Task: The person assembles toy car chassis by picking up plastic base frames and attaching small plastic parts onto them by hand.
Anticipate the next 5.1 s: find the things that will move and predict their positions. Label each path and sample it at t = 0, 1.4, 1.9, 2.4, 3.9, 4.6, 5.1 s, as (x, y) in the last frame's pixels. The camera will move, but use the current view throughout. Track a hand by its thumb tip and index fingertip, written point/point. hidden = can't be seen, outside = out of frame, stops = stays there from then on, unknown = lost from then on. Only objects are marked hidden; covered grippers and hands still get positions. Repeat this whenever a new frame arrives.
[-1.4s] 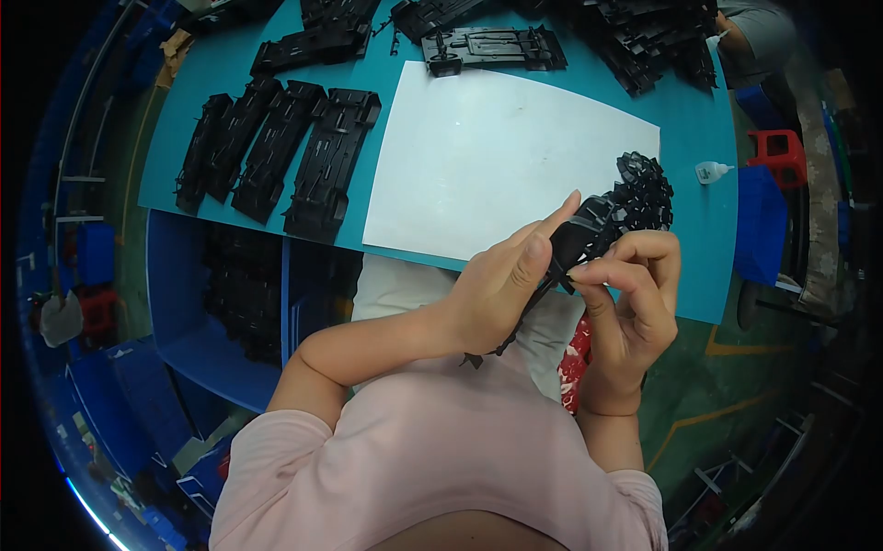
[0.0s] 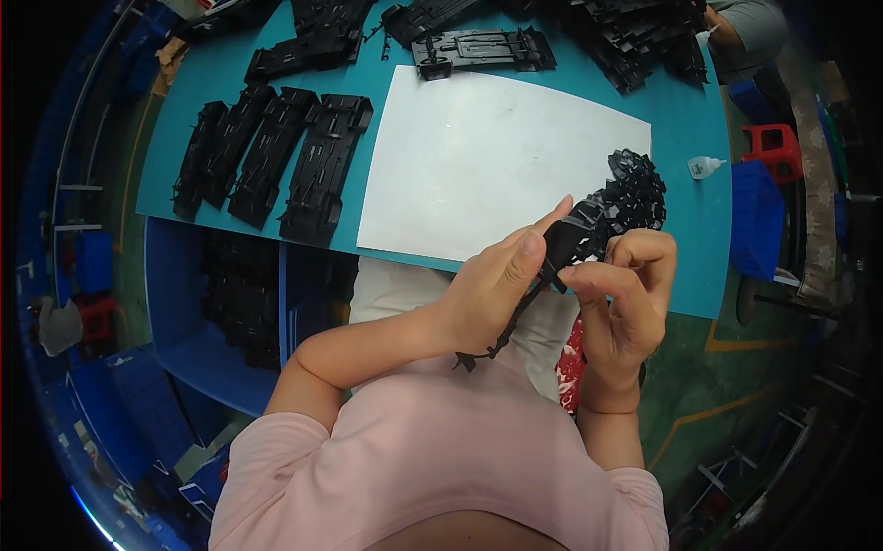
black toy car chassis: (541, 275) (528, 293) (524, 297) (519, 307) (511, 306) stops
small black plastic clip: (559, 281) (607, 271) (595, 249) (548, 233) (539, 232) (538, 234) (549, 237)
left hand: (525, 233)/(559, 209) (509, 209)/(580, 251) (498, 182)/(582, 248) (502, 190)/(582, 263) (511, 212)/(571, 269) (515, 213)/(572, 269) (510, 207)/(574, 262)
right hand: (566, 286)/(570, 269) (592, 272)/(607, 269) (598, 258)/(611, 249) (559, 241)/(565, 230) (552, 247)/(558, 235) (553, 246)/(555, 235) (559, 247)/(565, 235)

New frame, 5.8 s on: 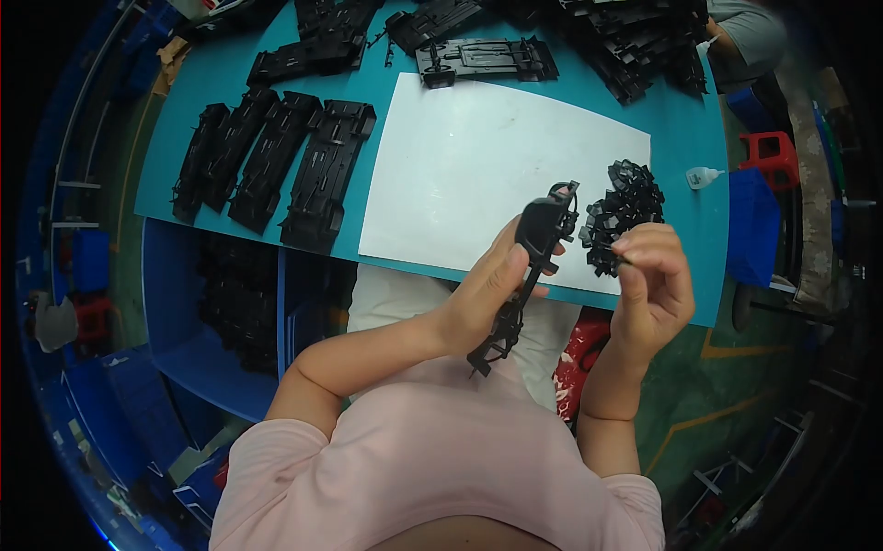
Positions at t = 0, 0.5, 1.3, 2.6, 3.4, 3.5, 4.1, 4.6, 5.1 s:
black toy car chassis: (526, 275) (534, 268) (478, 254) (202, 143) stops
black toy car chassis: (327, 174) (327, 174) (327, 174) (327, 174) (284, 136) (279, 155) stops
black toy car chassis: (273, 160) (273, 160) (273, 160) (273, 160) (229, 155) (238, 152) stops
thin black plastic strip: hidden hidden hidden hidden (544, 233) (535, 226) (552, 228) (523, 222) hidden
small black plastic clip: (615, 253) (552, 271) hidden hidden hidden hidden hidden hidden hidden
left hand: (509, 238)/(556, 231) (526, 259)/(553, 207) (456, 191)/(522, 195) (225, 131)/(198, 102) (313, 175)/(301, 118) (396, 202)/(399, 161) (538, 253)/(539, 235) (494, 227)/(502, 212) (342, 4)/outside
right hand: (615, 258)/(627, 256) (564, 278)/(564, 262) (612, 223)/(616, 218) (580, 236)/(576, 224) (562, 221)/(559, 203) (554, 214)/(552, 195) (567, 224)/(568, 216) (552, 237)/(551, 221) (550, 248)/(546, 235)

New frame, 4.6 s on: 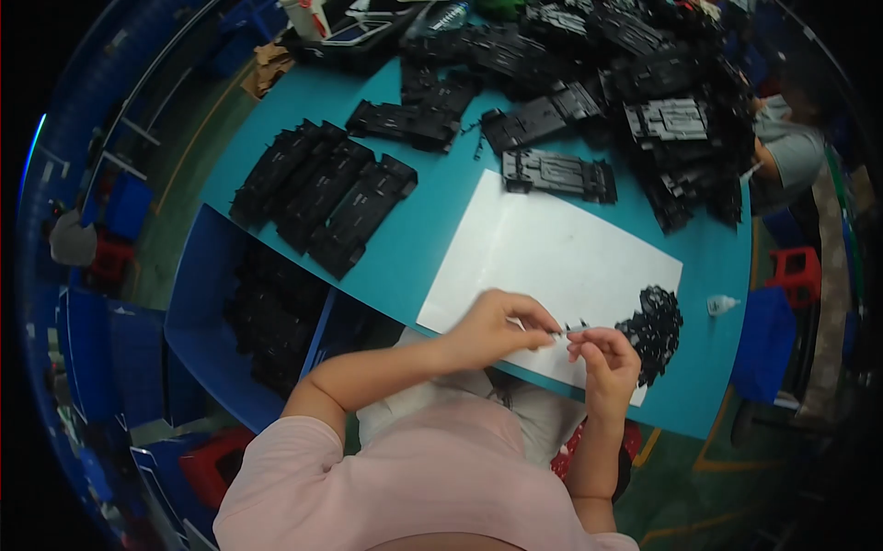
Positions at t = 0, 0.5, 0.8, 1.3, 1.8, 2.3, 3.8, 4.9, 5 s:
black toy car chassis: (557, 175) (557, 175) (567, 177) (527, 217) (533, 275) (537, 279) (514, 379) (550, 358) (550, 350)
small black plastic clip: hidden hidden hidden hidden hidden (610, 327) hidden (601, 333) (632, 333)
left hand: (541, 332)/(550, 321) (452, 90)/(434, 62) (556, 199)/(577, 150) (555, 235)/(536, 193) (531, 290)/(526, 253) (528, 296)/(526, 259) (525, 341)/(554, 331) (550, 326)/(584, 357) (543, 317)/(581, 345)
right hand: (583, 347)/(586, 334) (580, 356)/(579, 344) (582, 371)/(582, 360) (620, 353)/(618, 345) (626, 333)/(628, 326) (610, 333)/(617, 336) (591, 392)/(599, 385) (608, 336)/(609, 331) (635, 339)/(634, 334)

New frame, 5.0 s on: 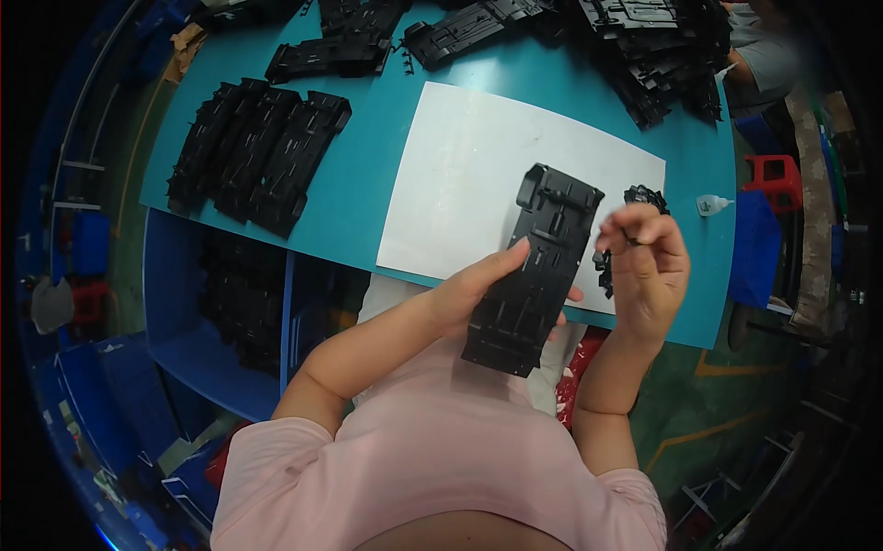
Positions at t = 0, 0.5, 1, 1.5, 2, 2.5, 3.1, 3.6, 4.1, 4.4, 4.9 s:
black toy car chassis: (534, 270) (525, 271) (516, 272) (435, 239) (461, 240) (456, 223) (464, 224) (463, 223) (464, 223) (463, 223) (482, 241)
small black plastic clip: (632, 240) (622, 258) (617, 222) (613, 211) (618, 214) (600, 202) (571, 196) (569, 194) (568, 195) (567, 194) (587, 206)
right hand: (638, 248)/(635, 241) (627, 256)/(631, 252) (625, 228)/(627, 220) (625, 218)/(621, 210) (625, 223)/(624, 215) (607, 206)/(608, 195) (582, 202)/(584, 194) (580, 198)/(581, 194) (578, 199)/(577, 193) (579, 199)/(578, 192) (592, 205)/(592, 198)

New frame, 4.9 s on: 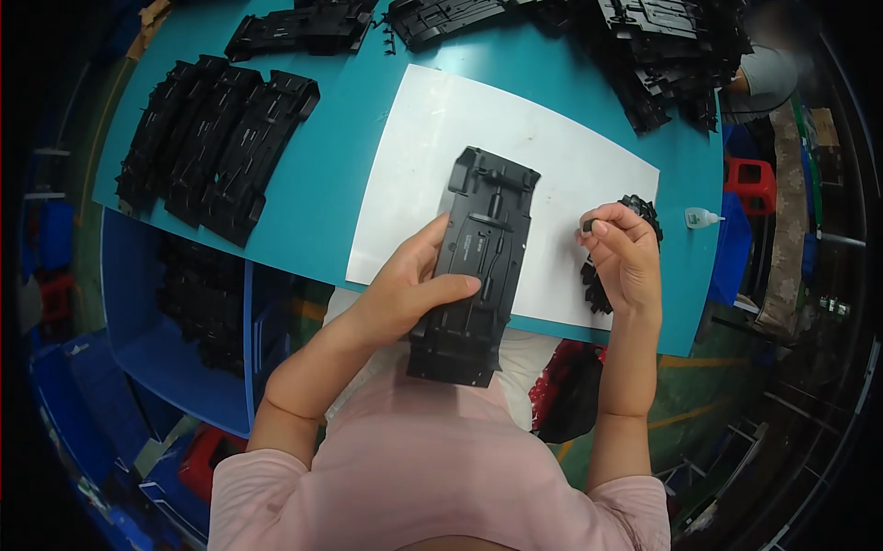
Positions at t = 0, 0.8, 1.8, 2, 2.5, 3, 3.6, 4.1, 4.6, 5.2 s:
black toy car chassis: (475, 266) (454, 262) (478, 276) (485, 282) (488, 287) (490, 290) (490, 291) (479, 279) (471, 272) (464, 269)
small black plastic clip: (588, 225) (568, 214) (577, 221) (579, 230) (552, 239) (551, 241) (546, 248) (535, 241) (527, 231) (520, 227)
left hand: (476, 281)/(487, 222) (460, 271)/(467, 221) (486, 291)/(495, 233) (494, 295)/(504, 238) (494, 300)/(509, 243) (498, 302)/(512, 244) (499, 311)/(518, 254) (484, 297)/(499, 240) (471, 282)/(483, 230) (466, 277)/(477, 226)
right hand: (594, 225)/(593, 216) (581, 217)/(580, 209) (585, 220)/(586, 213) (588, 229)/(587, 221) (565, 245)/(565, 236) (564, 248)/(564, 238) (559, 255)/(559, 247) (606, 241)/(616, 211) (628, 249)/(629, 240) (623, 230)/(619, 222)

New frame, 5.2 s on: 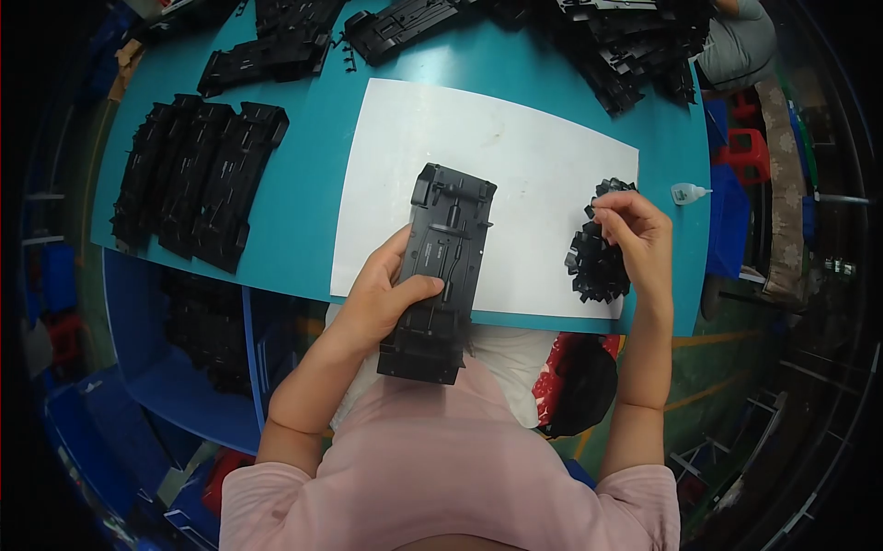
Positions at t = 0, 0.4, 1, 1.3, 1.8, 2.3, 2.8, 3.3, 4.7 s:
black toy car chassis: (437, 273) (434, 270) (436, 269) (438, 270) (444, 271) (428, 265) (363, 221) (359, 219) (421, 238)
small black plastic clip: (590, 209) (550, 193) (540, 199) (539, 199) (541, 199) (635, 210) (649, 165) (656, 173) (649, 170)
left hand: (438, 281)/(447, 229) (434, 280)/(446, 228) (436, 280)/(444, 225) (436, 282)/(443, 227) (436, 285)/(443, 238) (418, 278)/(425, 229) (347, 230)/(360, 215) (318, 228)/(357, 221) (387, 265)/(417, 218)
right hand: (600, 215)/(596, 207) (555, 194)/(550, 187) (552, 202)/(550, 194) (551, 205)/(549, 198) (547, 208)/(548, 200) (637, 218)/(636, 207) (652, 170)/(652, 163) (657, 176)/(658, 171) (651, 175)/(652, 167)

